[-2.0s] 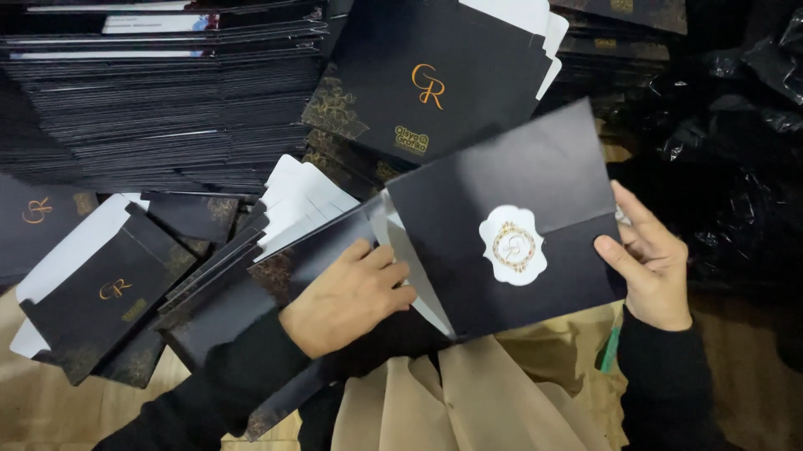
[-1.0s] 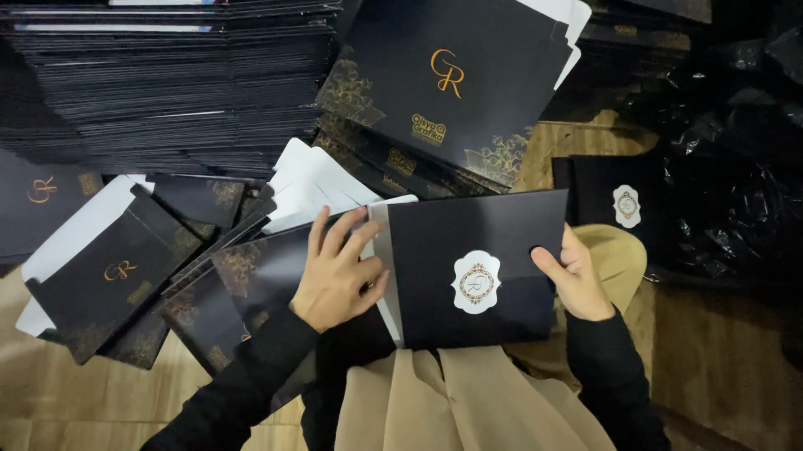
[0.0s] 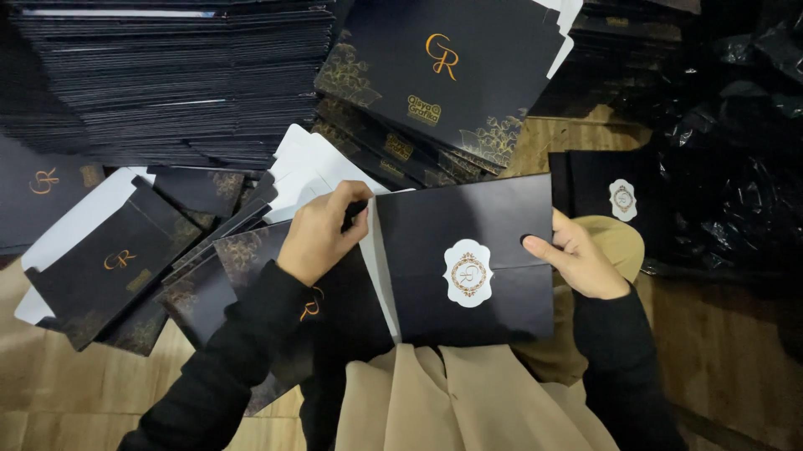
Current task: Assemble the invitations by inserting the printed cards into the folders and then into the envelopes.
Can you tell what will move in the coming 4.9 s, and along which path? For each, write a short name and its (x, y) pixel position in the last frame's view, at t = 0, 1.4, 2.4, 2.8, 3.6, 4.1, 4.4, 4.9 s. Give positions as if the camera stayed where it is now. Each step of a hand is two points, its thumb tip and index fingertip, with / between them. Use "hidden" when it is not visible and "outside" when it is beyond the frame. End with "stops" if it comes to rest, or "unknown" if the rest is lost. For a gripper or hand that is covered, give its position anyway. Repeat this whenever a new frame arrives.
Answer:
black folded invitation with white seal: (467, 263) (543, 222) (562, 142) (550, 74) (549, 110) (557, 125) (552, 111) hidden
black envelope with gold GR monogram: (310, 301) (355, 212) (406, 170) (435, 78) (431, 169) (450, 171) (504, 196) (545, 179)
left hand: (361, 214)/(365, 198) (262, 212)/(288, 187) (294, 176)/(322, 157) (321, 94)/(285, 49) (467, 121)/(505, 107) (497, 150)/(495, 136) (531, 155)/(527, 142) (550, 136)/(533, 127)
right hand: (524, 240)/(516, 194) (608, 219)/(622, 184) (650, 106)/(685, 57) (622, 18)/outside (574, 72)/(587, 28) (573, 82)/(587, 51) (587, 86)/(597, 46) (618, 118)/(607, 98)

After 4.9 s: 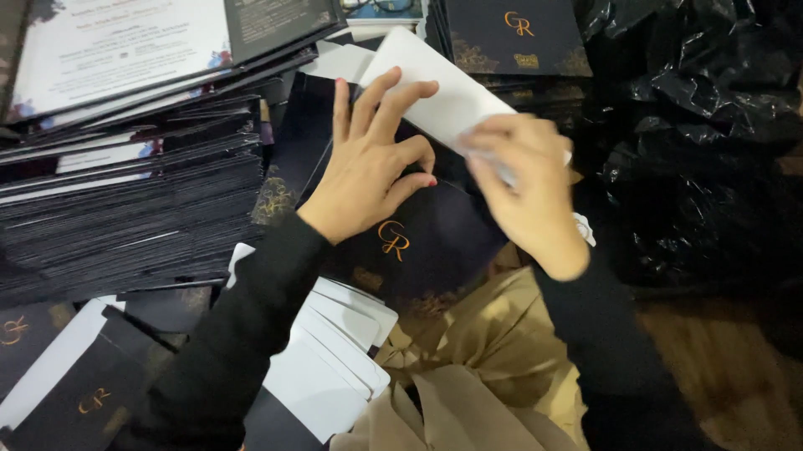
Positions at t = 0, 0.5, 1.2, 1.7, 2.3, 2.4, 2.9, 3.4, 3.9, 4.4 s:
black envelope with gold GR monogram: (401, 225) (458, 263) (348, 151) (340, 171) stops
black folded invitation with white seal: hidden hidden hidden (556, 228) (559, 233) (566, 235) (563, 240) (564, 230) (545, 203) (332, 311)
left hand: (436, 179)/(418, 175) (444, 239)/(441, 190) (280, 203)/(240, 171) (257, 244)/(204, 212) (235, 343)/(202, 328) (258, 334)/(225, 318) (293, 331)/(270, 310) (303, 322)/(293, 300) (258, 389)/(260, 350) (246, 433)/(273, 368)
right hand: (480, 156)/(467, 142) (561, 226)/(560, 210) (441, 102)/(461, 84) (497, 143)/(500, 127) (598, 242)/(602, 234) (596, 253)/(616, 246) (561, 279)/(623, 259) (604, 256)/(625, 254) (586, 282)/(608, 268) (412, 325)/(406, 307)

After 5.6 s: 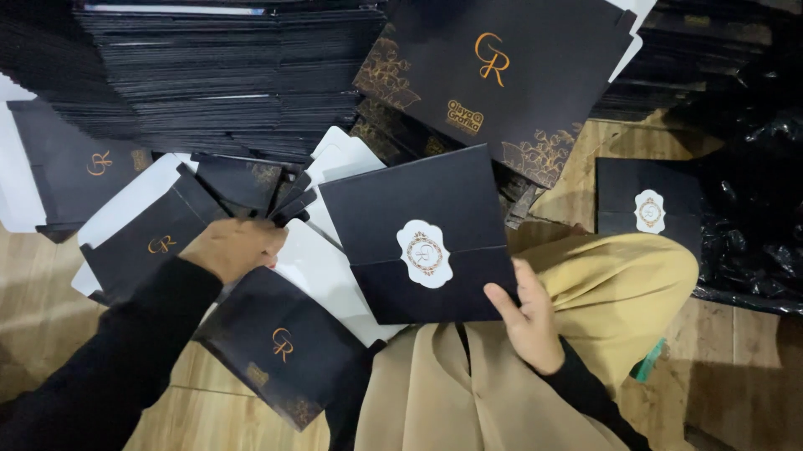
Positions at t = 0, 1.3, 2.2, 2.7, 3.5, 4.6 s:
black folded invitation with white seal: (420, 238) (602, 116) (614, 101) (724, 88) (634, 156) (667, 117)
black envelope with gold GR monogram: (289, 336) (491, 98) (468, 159) (472, 164) (478, 153) (495, 89)
left hand: (274, 262)/(269, 252) (499, 109)/(536, 7) (528, 210)/(522, 155) (524, 207)/(494, 188) (541, 177)/(507, 138) (541, 59)/(507, 50)
right hand: (492, 283)/(490, 261) (628, 200)/(639, 160) (620, 180)/(604, 182) (736, 191)/(741, 165) (729, 190)/(735, 130) (719, 92)/(752, 30)

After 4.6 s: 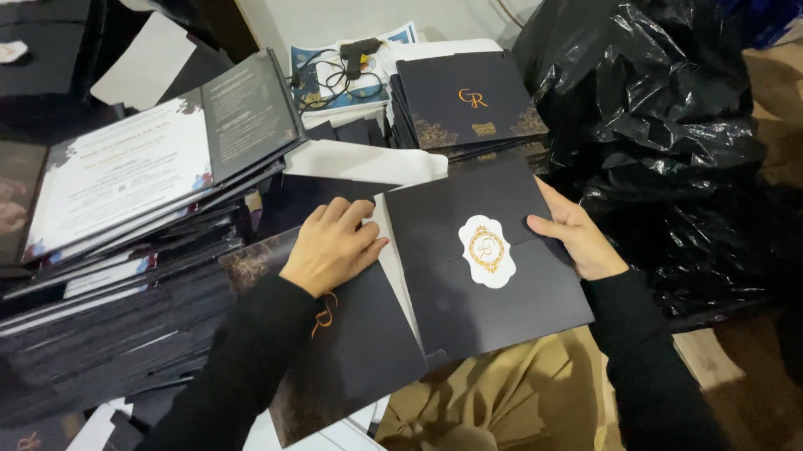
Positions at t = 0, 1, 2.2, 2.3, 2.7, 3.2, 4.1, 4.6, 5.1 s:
black folded invitation with white seal: (487, 254) (459, 275) (605, 350) (612, 350) (610, 327) hidden hidden hidden hidden
black envelope with gold GR monogram: (329, 313) (320, 335) (496, 361) (498, 359) (533, 367) (501, 323) (345, 265) (289, 274) (289, 274)
left hand: (388, 236)/(362, 237) (362, 235)/(365, 212) (417, 351)/(438, 336) (423, 348)/(445, 336) (456, 353)/(483, 351) (448, 348)/(437, 321) (315, 352)/(273, 340) (185, 432)/(115, 433) (225, 435)/(154, 441)
right hand: (519, 218)/(520, 168) (483, 229)/(482, 182) (656, 342)/(663, 309) (655, 339)/(664, 306) (619, 358)/(642, 329) (618, 347)/(672, 308) (427, 306)/(423, 262) (448, 335)/(440, 322) (588, 266)/(592, 258)

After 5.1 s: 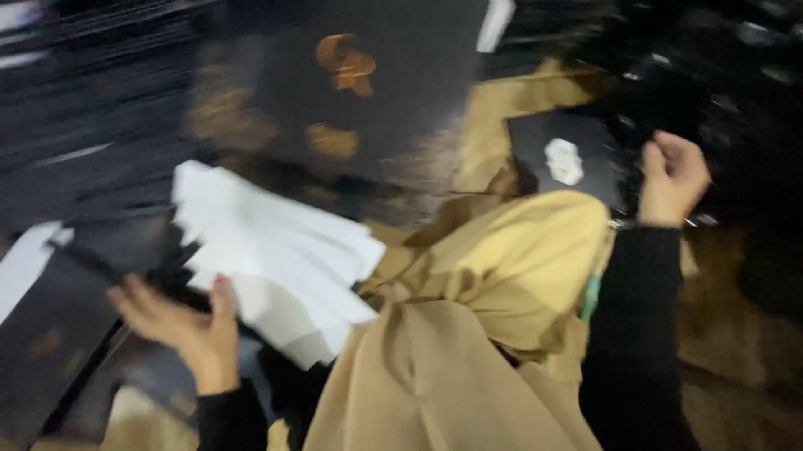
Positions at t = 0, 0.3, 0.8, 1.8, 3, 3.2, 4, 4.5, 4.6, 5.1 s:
black folded invitation with white seal: (563, 160) (548, 161) (535, 163) (417, 188) (368, 247) (370, 247) (389, 232) (415, 202) (378, 232) (382, 251)
black envelope with gold GR monogram: (251, 376) (251, 376) (251, 376) (251, 376) (251, 376) (251, 376) (244, 357) (256, 347) (259, 350) (262, 363)
left hand: (222, 283)/(134, 281) (255, 247)/(165, 230) (281, 255)/(204, 227) (270, 325)/(251, 286) (240, 344)/(260, 296) (251, 322)/(243, 277) (236, 284)/(220, 291) (251, 297)/(226, 269) (257, 289)/(238, 260) (170, 343)/(105, 372)
right hand: (643, 152)/(653, 143) (581, 188)/(601, 183) (573, 180)/(593, 194) (515, 215)/(514, 201) (460, 262)/(455, 254) (461, 263)/(456, 254) (489, 248)/(482, 236) (509, 229)/(514, 207) (483, 242)/(487, 207) (473, 250)/(463, 222)

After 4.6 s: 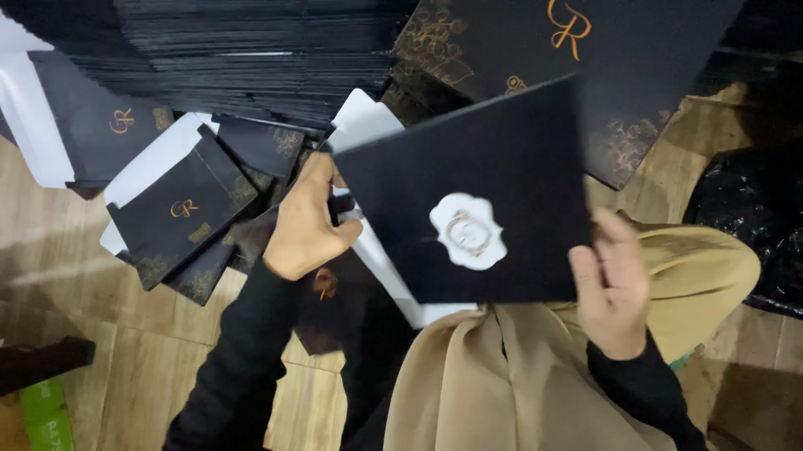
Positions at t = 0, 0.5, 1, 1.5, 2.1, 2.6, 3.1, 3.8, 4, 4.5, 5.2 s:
black folded invitation with white seal: (470, 207) (466, 226) (439, 231) (667, 124) outside (731, 89) (729, 85) (717, 105) (698, 180) outside outside
black envelope with gold GR monogram: (333, 276) (321, 291) (309, 292) (331, 157) (457, 102) (476, 89) (482, 84) (496, 93) (527, 150) (665, 287) (623, 273)
left hand: (348, 220)/(342, 187) (255, 243)/(200, 249) (217, 283)/(201, 282) (187, 120)/(159, 87) (352, 15)/outside outside outside (525, 37)/outside (489, 99)/(440, 21) (643, 254)/(645, 201) (609, 219)/(592, 186)
right hand: (584, 249)/(603, 215) (567, 255)/(566, 224) (544, 248)/(540, 220) outside outside outside outside outside (799, 234)/outside outside outside

